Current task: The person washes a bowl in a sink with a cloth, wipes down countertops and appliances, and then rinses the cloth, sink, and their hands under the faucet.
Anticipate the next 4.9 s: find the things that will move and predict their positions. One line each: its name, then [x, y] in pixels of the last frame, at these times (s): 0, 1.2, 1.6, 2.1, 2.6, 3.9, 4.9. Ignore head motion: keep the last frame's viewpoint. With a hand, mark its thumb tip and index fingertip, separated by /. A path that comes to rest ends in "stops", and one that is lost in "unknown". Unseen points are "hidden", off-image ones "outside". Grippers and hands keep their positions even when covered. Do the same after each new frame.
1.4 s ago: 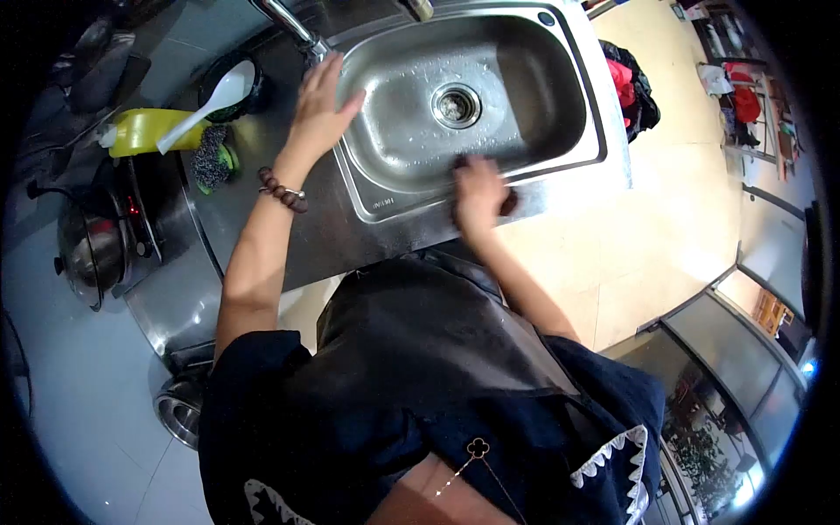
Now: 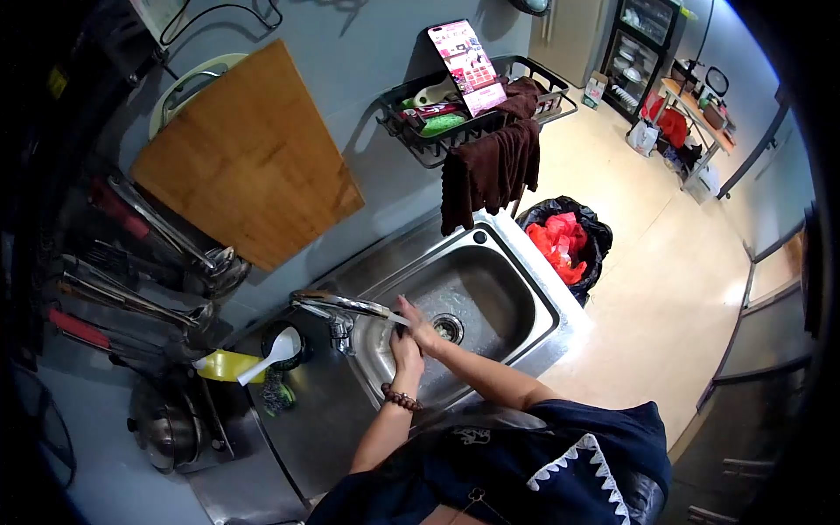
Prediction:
dark maroon cloth: [400, 331] [423, 369] [419, 372] [418, 328] [414, 338] [415, 358] [402, 367]
left hand: [407, 320]/[409, 313] [414, 337]/[425, 336] [424, 332]/[408, 321] [389, 326]/[400, 312] [393, 319]/[411, 320] [411, 328]/[416, 341] [318, 410]/[322, 403]
right hand: [399, 310]/[399, 297] [416, 326]/[420, 332] [400, 338]/[408, 332] [437, 302]/[416, 319] [415, 330]/[403, 339] [414, 371]/[415, 369] [477, 357]/[478, 352]

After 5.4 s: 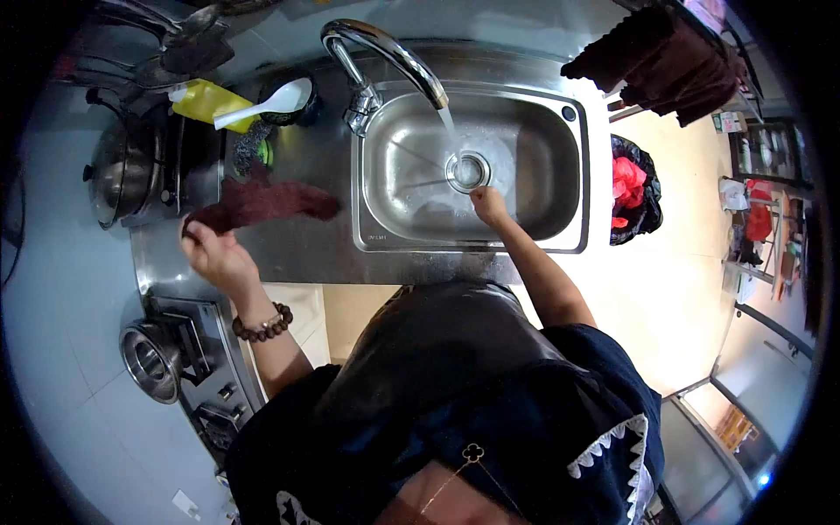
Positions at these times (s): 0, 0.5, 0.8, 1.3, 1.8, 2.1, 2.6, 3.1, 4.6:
dark maroon cloth: [262, 203] [308, 214] stops
metal drain strainer basket: [467, 171] [467, 171] [468, 170] [466, 171] [467, 171] [485, 170] [669, 191] [629, 202] [467, 172]
left hand: [197, 223]/[198, 210] [308, 226]/[284, 200] [357, 143]/[365, 139] [377, 175]/[386, 157] [399, 229]/[398, 212] [425, 233]/[424, 214] [504, 232]/[495, 221] [538, 212]/[531, 198] [298, 332]/[303, 322]
right hand: [469, 195]/[469, 198] [459, 189]/[461, 184] [465, 185]/[465, 183] [465, 189]/[460, 177] [456, 187]/[460, 180] [482, 188]/[481, 185] [673, 204]/[674, 201] [635, 211]/[634, 209] [439, 181]/[440, 177]

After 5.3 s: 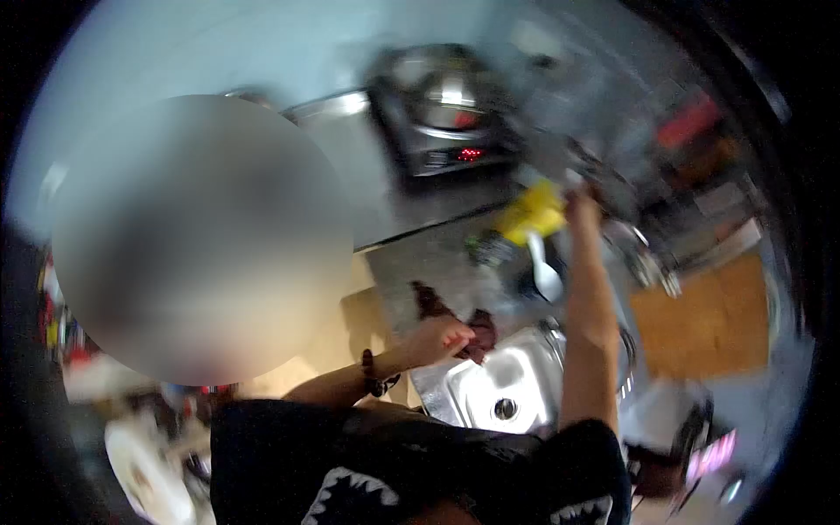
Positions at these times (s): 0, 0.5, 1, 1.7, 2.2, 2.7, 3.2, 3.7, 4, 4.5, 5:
chrome faucet handle: [548, 332] [548, 332] [548, 332] [548, 332] [566, 351] [550, 345] stops
left hand: [468, 342]/[469, 336] [474, 319]/[476, 316] [563, 377]/[562, 387] [566, 411]/[552, 409] [564, 375]/[560, 373] [567, 395]/[564, 408] [558, 397]/[553, 404] [549, 414]/[550, 407] [554, 403]/[552, 395] [563, 408]/[558, 412] [558, 386]/[561, 388]
right hand: [579, 182]/[570, 188] [552, 239]/[543, 235] [552, 383]/[566, 376] [540, 407]/[540, 410] [587, 414]/[568, 400] [567, 389]/[568, 383] [552, 386]/[546, 380] [557, 391]/[553, 384] [537, 388]/[538, 383] [568, 398]/[564, 397] [562, 395]/[563, 389]

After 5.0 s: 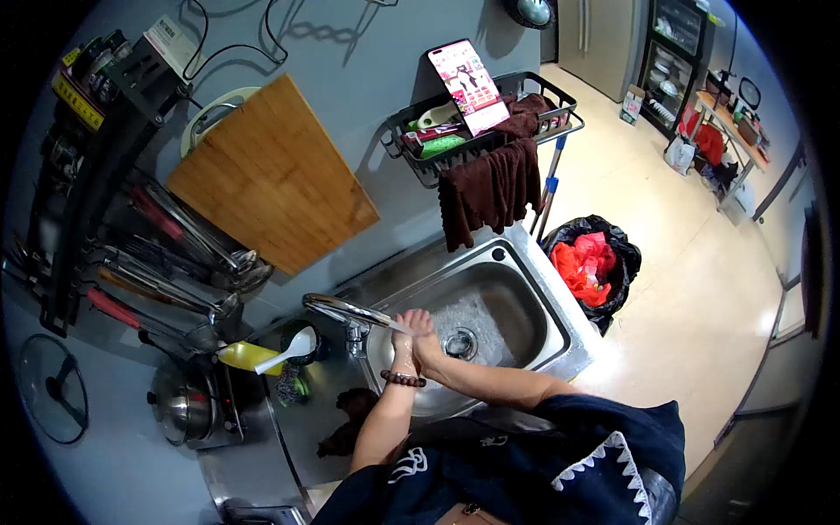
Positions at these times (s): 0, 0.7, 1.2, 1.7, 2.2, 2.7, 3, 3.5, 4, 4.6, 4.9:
left hand: [407, 320]/[413, 311] [411, 318]/[421, 314] [406, 315]/[420, 306] [398, 312]/[409, 307] [414, 315]/[421, 315] [429, 333]/[429, 323] [435, 343]/[437, 341] [446, 328]/[402, 326] [413, 331]/[417, 333] [405, 319]/[417, 314] [430, 346]/[429, 344]
right hand: [409, 323]/[410, 313] [404, 329]/[407, 322] [406, 318]/[410, 317] [409, 322]/[411, 317] [402, 331]/[413, 330] [409, 331]/[423, 316] [417, 327]/[425, 311] [401, 332]/[395, 314] [412, 360]/[411, 355] [394, 328]/[397, 325] [412, 327]/[417, 325]

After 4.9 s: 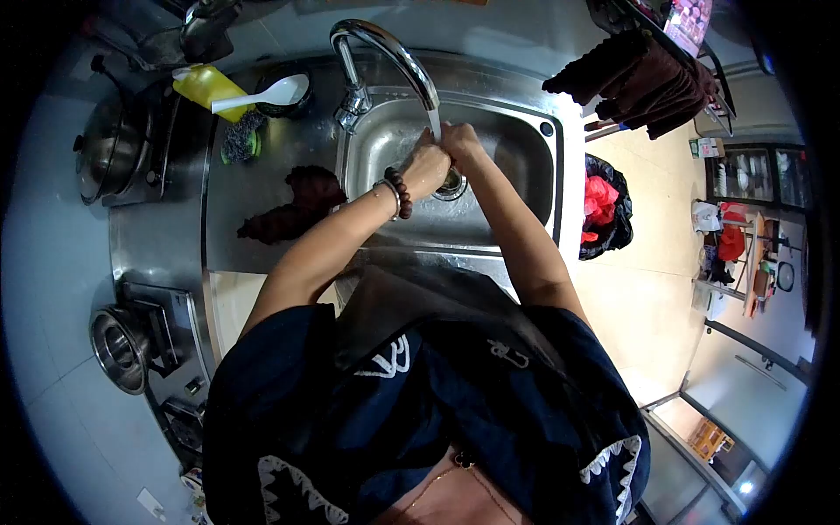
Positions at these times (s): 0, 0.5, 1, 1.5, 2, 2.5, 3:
left hand: [440, 164]/[439, 162] [360, 133]/[363, 131] [377, 167]/[377, 155] [377, 250]/[377, 237] [421, 197]/[399, 192] [394, 279]/[400, 260] [333, 307]/[324, 305]
right hand: [425, 133]/[429, 134] [487, 135]/[486, 101] [451, 214]/[452, 192] [436, 204]/[443, 186] [434, 189]/[431, 182] [496, 217]/[510, 212] [523, 274]/[528, 256]

